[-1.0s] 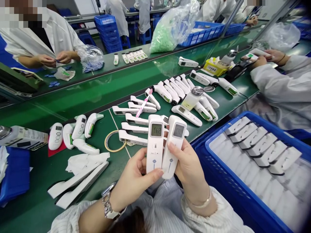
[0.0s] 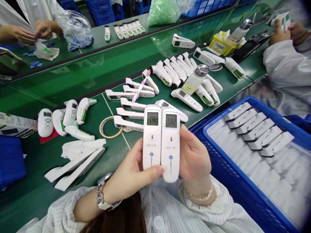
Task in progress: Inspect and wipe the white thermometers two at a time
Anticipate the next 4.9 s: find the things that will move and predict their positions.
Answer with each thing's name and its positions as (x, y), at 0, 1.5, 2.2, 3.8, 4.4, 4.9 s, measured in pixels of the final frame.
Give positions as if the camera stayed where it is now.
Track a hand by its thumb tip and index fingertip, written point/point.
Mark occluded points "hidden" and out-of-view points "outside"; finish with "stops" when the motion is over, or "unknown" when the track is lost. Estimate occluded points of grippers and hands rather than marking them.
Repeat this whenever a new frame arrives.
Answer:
white infrared thermometer: (152, 138) (152, 132) (156, 138) (136, 137) (123, 131) (119, 131)
white infrared thermometer: (171, 144) (167, 129) (168, 134) (149, 131) (134, 129) (130, 129)
crumpled white wiping tissue: hidden hidden hidden (154, 135) (156, 120) (156, 120)
pair of white thermometers: (183, 41) (183, 41) (183, 41) (183, 41) (183, 41) (117, 54)
left hand: (165, 166)/(159, 140) (157, 162)/(146, 128) (162, 166)/(153, 134) (151, 152)/(147, 140) (139, 143)/(136, 138) unknown
right hand: (180, 125)/(167, 124) (163, 137)/(172, 116) (155, 135)/(151, 126) (154, 134)/(148, 128) (153, 87)/(153, 76) (123, 65)/(125, 64)

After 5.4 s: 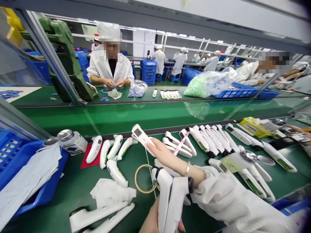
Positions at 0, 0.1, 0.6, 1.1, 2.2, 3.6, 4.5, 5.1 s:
white infrared thermometer: (164, 196) (163, 198) (158, 201) (163, 195) (164, 207) (160, 203) (168, 213) (171, 212)
white infrared thermometer: (177, 202) (177, 203) (170, 205) (182, 202) (190, 213) (186, 210) (188, 190) (191, 197)
pair of white thermometers: (143, 138) (144, 139) (141, 149) stops
left hand: outside/(178, 211) outside/(179, 219) outside/(176, 218) (176, 215)/(175, 197) (169, 206)/(167, 194) (154, 191)/(171, 196) outside/(170, 185) outside/(175, 198)
right hand: (148, 143)/(146, 145) (148, 148)/(147, 147) (171, 158)/(163, 159) (183, 203)/(174, 194) (192, 209)/(179, 193) (185, 220)/(185, 184) (173, 196)/(190, 176) (189, 197)/(186, 183)

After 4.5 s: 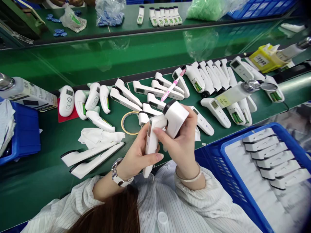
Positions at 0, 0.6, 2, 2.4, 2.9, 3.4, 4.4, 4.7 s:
white infrared thermometer: (152, 144) (155, 143) (152, 146) (151, 147) (150, 148) (151, 148) (149, 146) (150, 150)
white infrared thermometer: (174, 121) (176, 128) (164, 131) (161, 135) (161, 136) (161, 137) (162, 130) (170, 139)
crumpled white wiping tissue: (196, 134) (196, 134) (171, 131) (156, 122) (158, 123) (161, 126) (182, 131) (193, 129)
left hand: (164, 155)/(156, 122) (169, 154)/(160, 132) (165, 148)/(160, 132) (164, 147)/(158, 132) (164, 147)/(159, 134) (165, 148)/(160, 135) (162, 149)/(158, 130) (161, 153)/(163, 132)
right hand: (156, 130)/(178, 107) (174, 128)/(172, 117) (174, 138)/(169, 133) (158, 131)/(155, 131) (158, 131)/(156, 131) (158, 132)/(157, 132) (186, 132)/(184, 127) (178, 125)/(165, 125)

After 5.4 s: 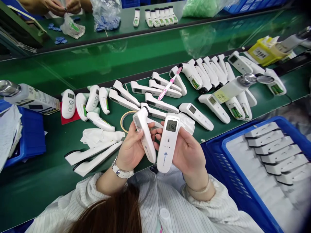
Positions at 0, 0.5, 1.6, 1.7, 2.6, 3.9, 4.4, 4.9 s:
white infrared thermometer: (145, 135) (151, 136) (153, 138) (155, 138) (149, 143) (153, 137) (153, 141) (155, 156)
white infrared thermometer: (168, 143) (170, 140) (170, 140) (170, 140) (167, 144) (170, 139) (174, 140) (188, 120)
left hand: (144, 129)/(143, 118) (135, 123)/(154, 120) (150, 131)/(154, 121) (153, 135)/(155, 122) (155, 140)/(156, 131) (153, 135)/(152, 119) (155, 136)/(152, 120) (162, 147)/(165, 129)
right hand: (179, 126)/(164, 126) (183, 124)/(165, 123) (177, 131)/(169, 125) (175, 133)/(168, 125) (163, 142)/(163, 135) (173, 141)/(170, 123) (176, 139)/(178, 117) (171, 130)/(198, 89)

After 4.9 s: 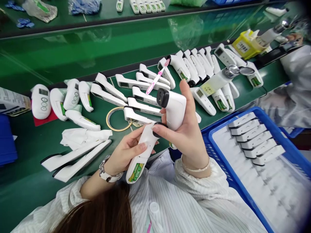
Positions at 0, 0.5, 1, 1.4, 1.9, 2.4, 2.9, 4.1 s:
white infrared thermometer: (141, 153) (144, 154) (143, 154) (143, 154) (140, 149) (141, 151) (142, 161) (143, 156)
white infrared thermometer: (174, 113) (178, 117) (181, 121) (179, 123) (183, 123) (191, 126) (168, 126) (188, 122)
crumpled white wiping tissue: (174, 120) (174, 120) (174, 120) (174, 120) (174, 120) (173, 132) (159, 141) (167, 116)
left hand: (149, 144)/(153, 124) (150, 148)/(156, 128) (150, 148)/(156, 128) (150, 149)/(157, 129) (145, 137)/(148, 122) (147, 137)/(150, 125) (156, 150)/(158, 135) (140, 134)/(153, 128)
right hand: (156, 125)/(183, 80) (163, 122)/(184, 87) (166, 127)/(183, 92) (163, 131)/(179, 94) (178, 127)/(182, 119) (174, 128)/(178, 123) (160, 134)/(160, 124) (170, 121)/(174, 120)

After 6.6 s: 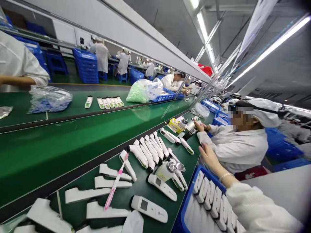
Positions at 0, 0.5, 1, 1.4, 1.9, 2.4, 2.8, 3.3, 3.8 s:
white infrared thermometer: (177, 182) (178, 180) (199, 185) outside outside outside outside outside outside
white infrared thermometer: (182, 179) (183, 177) (201, 193) outside outside outside outside outside outside
right hand: (201, 147)/(201, 142) (176, 186)/(176, 179) (203, 199)/(194, 189) outside outside outside outside outside outside

